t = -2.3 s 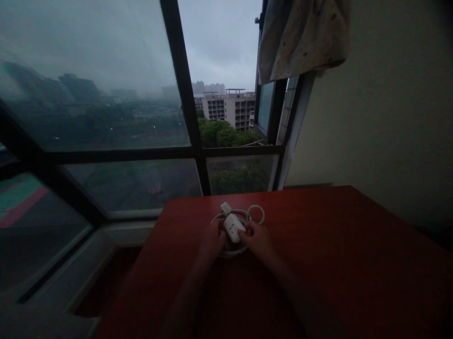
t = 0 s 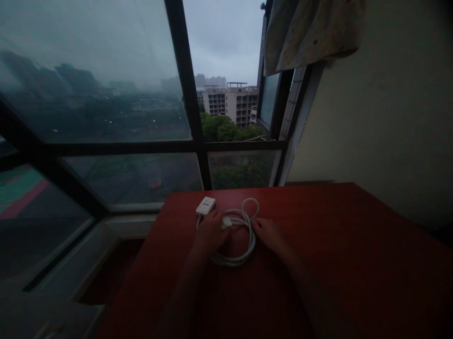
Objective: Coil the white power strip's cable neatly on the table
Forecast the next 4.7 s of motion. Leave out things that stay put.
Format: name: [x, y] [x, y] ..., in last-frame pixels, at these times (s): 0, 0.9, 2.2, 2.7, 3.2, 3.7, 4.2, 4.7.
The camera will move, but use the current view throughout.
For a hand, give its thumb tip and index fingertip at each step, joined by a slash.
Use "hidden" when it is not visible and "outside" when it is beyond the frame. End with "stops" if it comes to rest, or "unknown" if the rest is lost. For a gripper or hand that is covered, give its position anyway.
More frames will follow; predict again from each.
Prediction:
left hand: [230, 227]/[228, 217] [244, 233]/[247, 219] [257, 247]/[261, 234] [230, 216]/[231, 225] [222, 209]/[225, 220] [226, 216]/[229, 223] [217, 211]/[220, 218] [226, 219]/[225, 226]
right hand: [253, 221]/[251, 230] [251, 219]/[245, 218] [273, 207]/[271, 196] [253, 225]/[241, 212] [257, 219]/[252, 218] [252, 219]/[253, 219] [251, 219]/[249, 215] [251, 220]/[249, 216]

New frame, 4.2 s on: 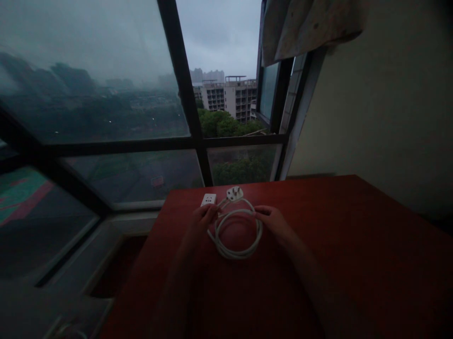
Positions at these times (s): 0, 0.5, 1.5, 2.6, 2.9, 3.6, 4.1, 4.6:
left hand: [218, 207]/[221, 214] [227, 214]/[227, 221] [202, 202]/[206, 205] [205, 205]/[209, 204] [219, 210]/[221, 207] [233, 221]/[238, 218] [236, 219]/[239, 217] [237, 217]/[239, 214]
right hand: [252, 214]/[250, 210] [253, 215]/[250, 211] [257, 213]/[255, 211] [260, 212]/[256, 208] [257, 212]/[253, 208] [262, 215]/[256, 212] [261, 209]/[257, 206] [260, 207]/[255, 204]

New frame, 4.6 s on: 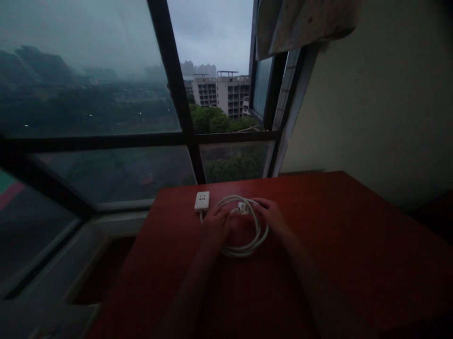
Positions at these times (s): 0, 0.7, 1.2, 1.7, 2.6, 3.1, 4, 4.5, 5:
white power strip with cable: [234, 222] [233, 223] [232, 221] [233, 222] [238, 218] [236, 219] [234, 215] [232, 211] [229, 211]
left hand: [230, 214]/[232, 212] [230, 213]/[230, 211] [235, 222]/[236, 220] [237, 219]/[241, 216] [218, 215]/[217, 212] [217, 214]/[217, 211] [246, 235]/[248, 234] [247, 228]/[246, 231] [247, 223]/[244, 228]
right hand: [253, 204]/[248, 201] [251, 203]/[246, 201] [252, 202]/[247, 198] [251, 207]/[244, 201] [275, 208]/[274, 206] [276, 208]/[274, 204] [269, 207]/[267, 204] [265, 206]/[261, 200] [249, 217]/[245, 214]

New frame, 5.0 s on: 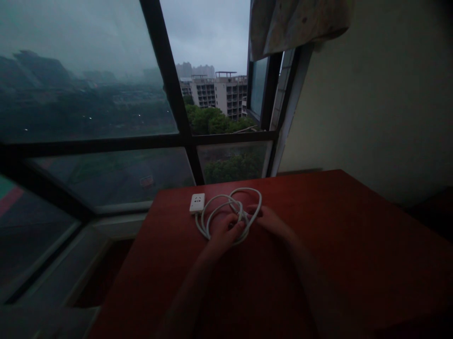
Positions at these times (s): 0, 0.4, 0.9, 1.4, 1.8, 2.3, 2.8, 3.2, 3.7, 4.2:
white power strip with cable: [228, 212] [226, 213] [225, 215] [225, 209] [221, 211] [218, 214] [221, 219] [221, 220] [222, 227] [215, 229]
left hand: [245, 223]/[243, 228] [237, 215]/[236, 219] [224, 206]/[219, 202] [239, 222]/[235, 230] [223, 209]/[224, 214] [198, 199]/[202, 205] [205, 204]/[209, 201] [208, 205]/[211, 197] [213, 207]/[216, 205] [191, 199]/[201, 202]
right hand: [247, 218]/[244, 215] [247, 207]/[245, 222] [240, 239]/[230, 217] [235, 225]/[234, 221] [238, 220]/[230, 213] [242, 220]/[232, 216] [248, 260]/[233, 252] [240, 246]/[221, 237] [230, 252]/[217, 223] unknown

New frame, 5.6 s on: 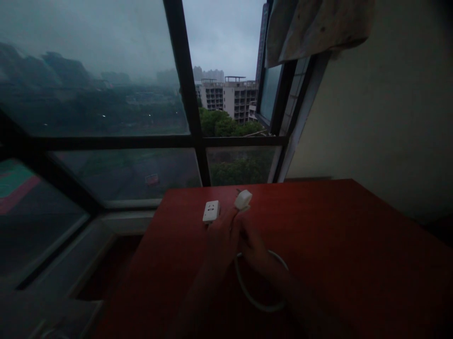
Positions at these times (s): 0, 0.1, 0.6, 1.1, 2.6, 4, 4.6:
white power strip with cable: [241, 240] [240, 241] [240, 243] [241, 238] [248, 231] [243, 224] [243, 230]
left hand: [239, 217]/[243, 213] [239, 216]/[244, 213] [233, 211]/[238, 214] [243, 223]/[243, 217] [266, 247]/[265, 236] [277, 253]/[277, 261] [288, 270]/[280, 272]
right hand: [235, 234]/[230, 226] [234, 234]/[228, 225] [235, 233]/[228, 228] [237, 231]/[232, 224] [298, 198]/[298, 191] [268, 207]/[264, 211] [289, 196]/[280, 196]

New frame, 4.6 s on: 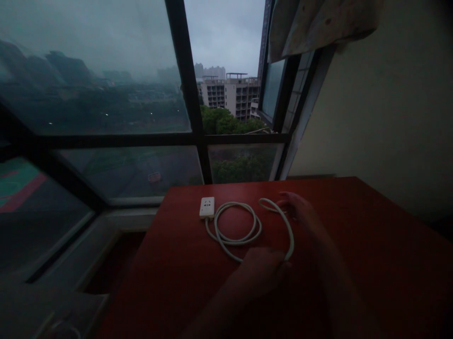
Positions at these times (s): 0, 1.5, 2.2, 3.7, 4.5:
left hand: [289, 267]/[282, 269] [270, 251]/[276, 244] [279, 262]/[287, 243] [216, 211]/[203, 196] [213, 207]/[204, 197]
right hand: [291, 194]/[282, 194] [278, 212]/[272, 202] [268, 217]/[264, 206] [231, 243]/[232, 238] [250, 217]/[247, 214]

